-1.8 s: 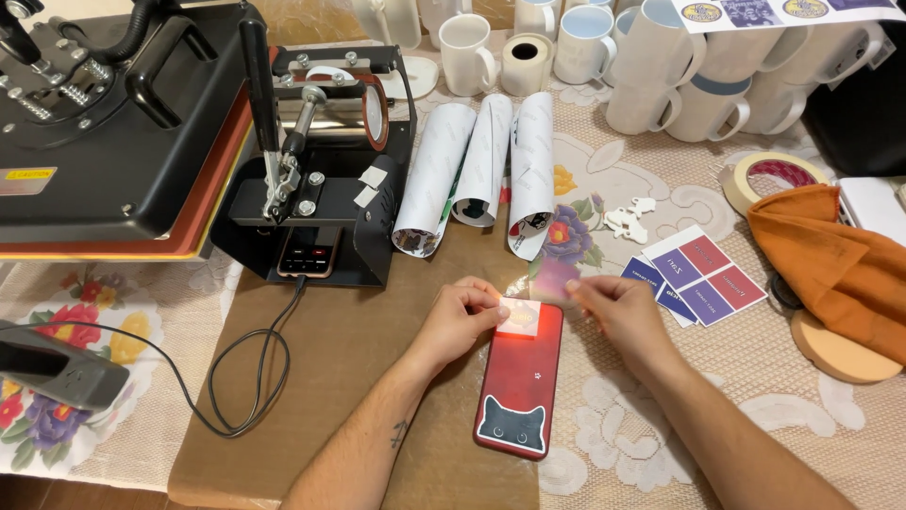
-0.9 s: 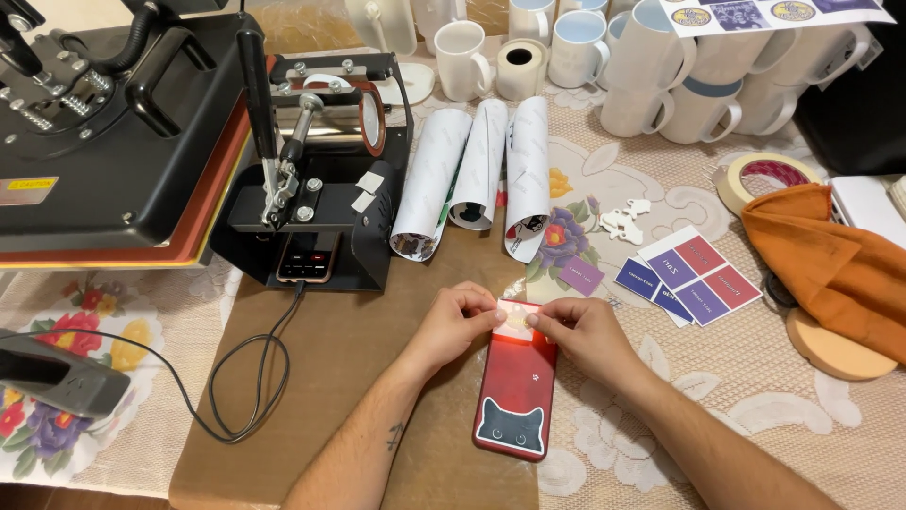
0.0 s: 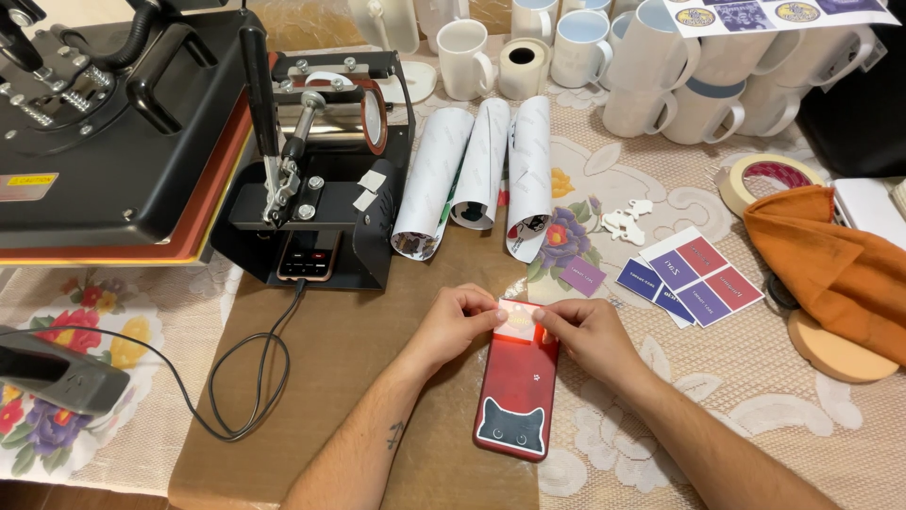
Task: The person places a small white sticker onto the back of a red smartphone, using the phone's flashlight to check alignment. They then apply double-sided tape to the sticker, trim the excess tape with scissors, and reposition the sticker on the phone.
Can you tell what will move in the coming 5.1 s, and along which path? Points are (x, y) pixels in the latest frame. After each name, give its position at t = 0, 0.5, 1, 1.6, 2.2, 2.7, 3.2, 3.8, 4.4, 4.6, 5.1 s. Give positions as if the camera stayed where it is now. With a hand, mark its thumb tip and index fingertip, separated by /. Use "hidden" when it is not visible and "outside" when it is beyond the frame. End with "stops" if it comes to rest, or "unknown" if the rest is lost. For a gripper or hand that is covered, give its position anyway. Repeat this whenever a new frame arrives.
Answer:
left hand: (504, 319)/(505, 312) (502, 318)/(505, 312) (505, 320)/(505, 312) (495, 299)/(495, 305) (501, 312)/(506, 305) (510, 312)/(505, 305) (507, 311)/(503, 304) (508, 311)/(504, 304) (508, 314)/(505, 306) (486, 286)/(484, 289) (505, 322)/(508, 313)

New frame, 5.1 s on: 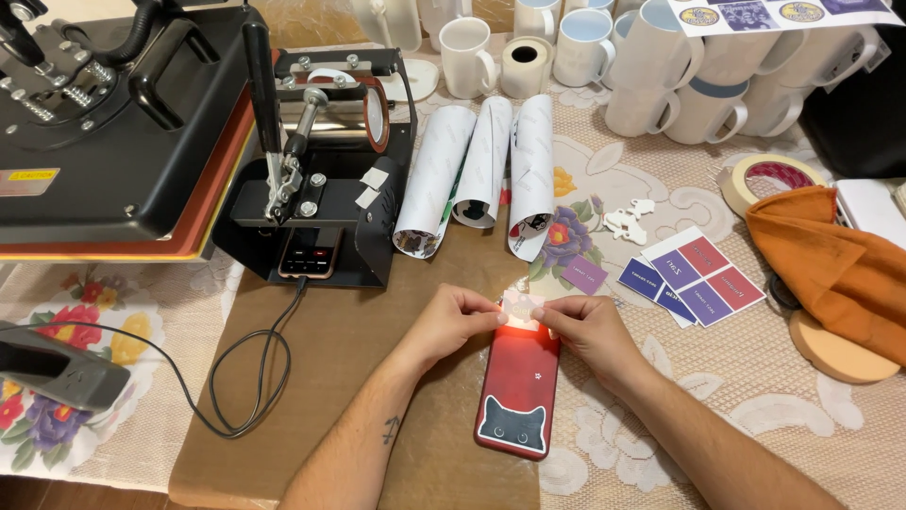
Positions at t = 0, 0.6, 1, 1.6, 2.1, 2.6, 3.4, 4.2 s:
red smartphone with cat sticker: (520, 378) (520, 378) (520, 378) (517, 382) (517, 377) (545, 380) (335, 396) (352, 381)
small white square sticker: (521, 312) (520, 311) (519, 310) (511, 307) (489, 282) (474, 279) (438, 298) (533, 296)
left hand: (506, 321)/(510, 312) (512, 312)/(510, 306) (509, 310)/(509, 304) (503, 307)/(502, 301) (479, 284)/(477, 278) (463, 281)/(461, 276) (425, 299)/(427, 291) (526, 306)/(526, 302)
right hand: (529, 312)/(529, 312) (521, 315)/(522, 314) (604, 269)/(607, 258) (516, 341)/(535, 339) (459, 384)/(516, 318) (518, 367)/(524, 309) (362, 350)/(360, 322) (574, 295)/(598, 276)

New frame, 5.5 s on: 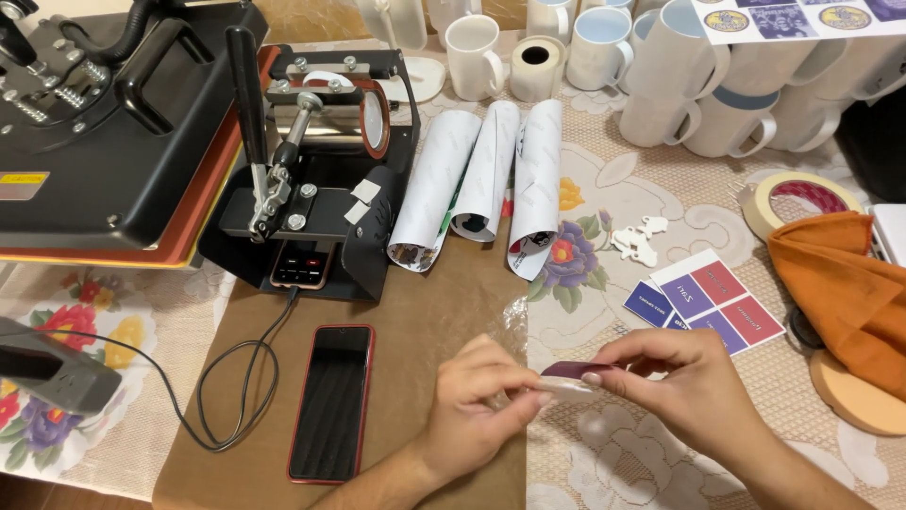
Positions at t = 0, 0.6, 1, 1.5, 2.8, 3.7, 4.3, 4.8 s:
small white square sticker: (562, 385) (553, 370) (547, 363) (546, 362) (548, 372) (553, 375) (547, 365) (539, 365)
small purple printed card: (572, 371) (560, 346) (555, 345) (550, 341) (549, 353) (551, 358) (548, 346) (540, 349)
left hand: (553, 395)/(545, 384) (536, 369)/(534, 363) (530, 361)/(530, 358) (531, 362)/(531, 357) (532, 371)/(532, 367) (537, 374)/(527, 370) (532, 368)/(536, 359) (541, 369)/(542, 363)
right hand: (591, 379)/(588, 365) (587, 364)/(571, 360) (580, 364)/(563, 376) (577, 377)/(556, 371) (567, 389)/(561, 376) (568, 385)/(560, 378) (563, 370)/(550, 372) (554, 370)/(545, 370)

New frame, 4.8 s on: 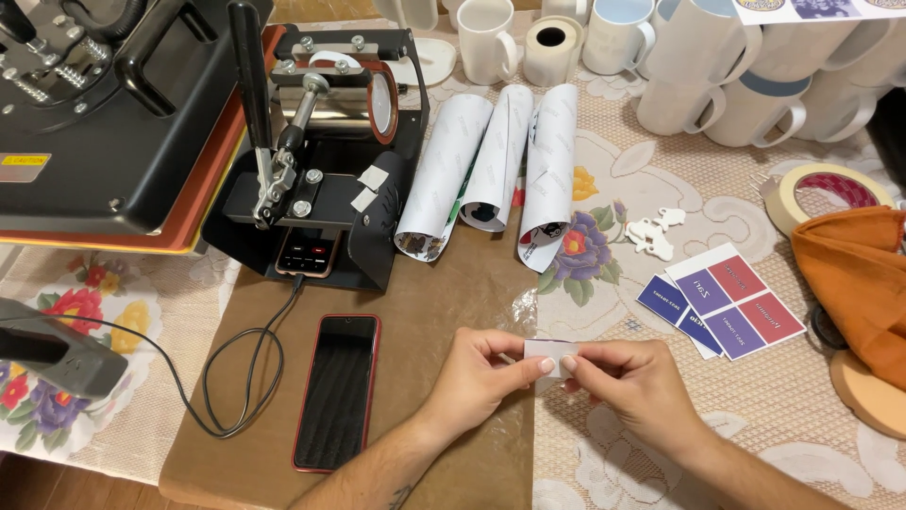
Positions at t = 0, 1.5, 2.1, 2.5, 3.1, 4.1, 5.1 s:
small white square sticker: (549, 358) (526, 333) (518, 329) (515, 325) (516, 327) (516, 398) (519, 372)
small purple printed card: (551, 341) hidden hidden hidden hidden (518, 393) (520, 369)
small piece of masking tape: (372, 177) (358, 162) (536, 333) (535, 326) (536, 321) hidden hidden
left hand: (552, 363)/(553, 356) (532, 332)/(512, 357) (522, 333)/(521, 334) (518, 329)/(520, 330) (517, 333)/(520, 329) (525, 406)/(507, 406) (522, 376)/(514, 371)
right hand: (565, 364)/(555, 363) (373, 156)/(381, 160) (551, 337)/(553, 334) (548, 324)/(549, 320) (538, 328)/(547, 307) (549, 386)/(564, 372) (537, 378)/(527, 358)

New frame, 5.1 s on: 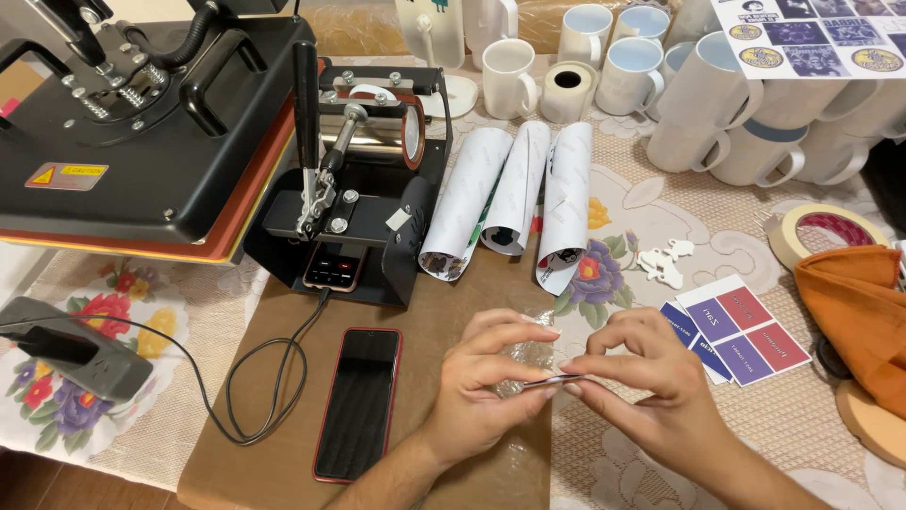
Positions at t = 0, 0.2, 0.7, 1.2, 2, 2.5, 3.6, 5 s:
small white square sticker: (553, 381) (554, 383) (546, 359) (517, 351) (522, 355) (527, 354) (532, 351) (539, 389)
small purple printed card: (555, 378) (555, 380) hidden hidden (525, 339) hidden hidden hidden
small piece of masking tape: (398, 218) (398, 218) (398, 218) (398, 218) (399, 218) (533, 339) hidden hidden
left hand: (557, 385)/(550, 379) (559, 383)/(561, 384) (558, 366)/(558, 355) (525, 352)/(521, 345) (530, 355)/(536, 344) (545, 359)/(547, 351) (543, 357)/(548, 349) (553, 397)/(537, 341)
right hand: (569, 388)/(561, 368) (570, 389)/(570, 381) (546, 376)/(536, 363) (446, 208)/(444, 228) (396, 208)/(413, 214) (535, 356)/(545, 350) (538, 349)/(523, 295) (564, 393)/(551, 379)

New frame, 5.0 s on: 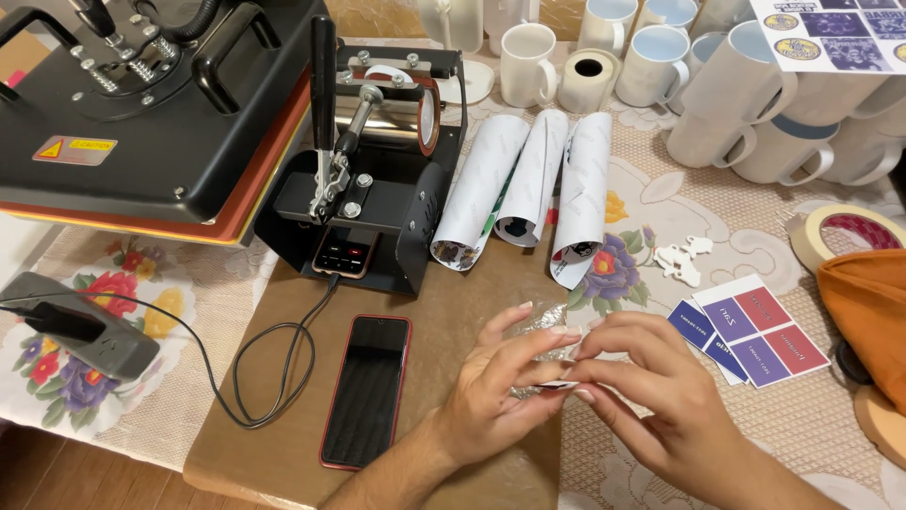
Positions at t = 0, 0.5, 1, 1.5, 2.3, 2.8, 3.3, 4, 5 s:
small white square sticker: (558, 384) (559, 380) (578, 367) (577, 348) (593, 384) (617, 430) (627, 450) (626, 440) (632, 374)
small purple printed card: hidden (561, 377) (578, 362) (578, 342) (595, 380) (619, 429) (628, 448) (630, 435) (638, 371)
roll of cream masking tape: (854, 241) (854, 241) (854, 241) (854, 241) (851, 234) (790, 256) (619, 363) (617, 368) (625, 394)
left hand: (571, 393)/(558, 335) (572, 382)/(568, 330) (583, 374)/(583, 349) (578, 361)/(579, 342) (592, 387)/(602, 375) (613, 427)/(620, 420) (618, 446)/(629, 439) (620, 442)/(627, 426) (629, 378)/(633, 369)
right hand: (584, 389)/(571, 375) (584, 387)/(573, 365) (600, 367)/(593, 359) (592, 355)/(588, 348) (793, 245)/(820, 261) (773, 323)/(782, 281) (625, 381)/(610, 379) (646, 340)/(650, 334) (646, 343)/(638, 338)

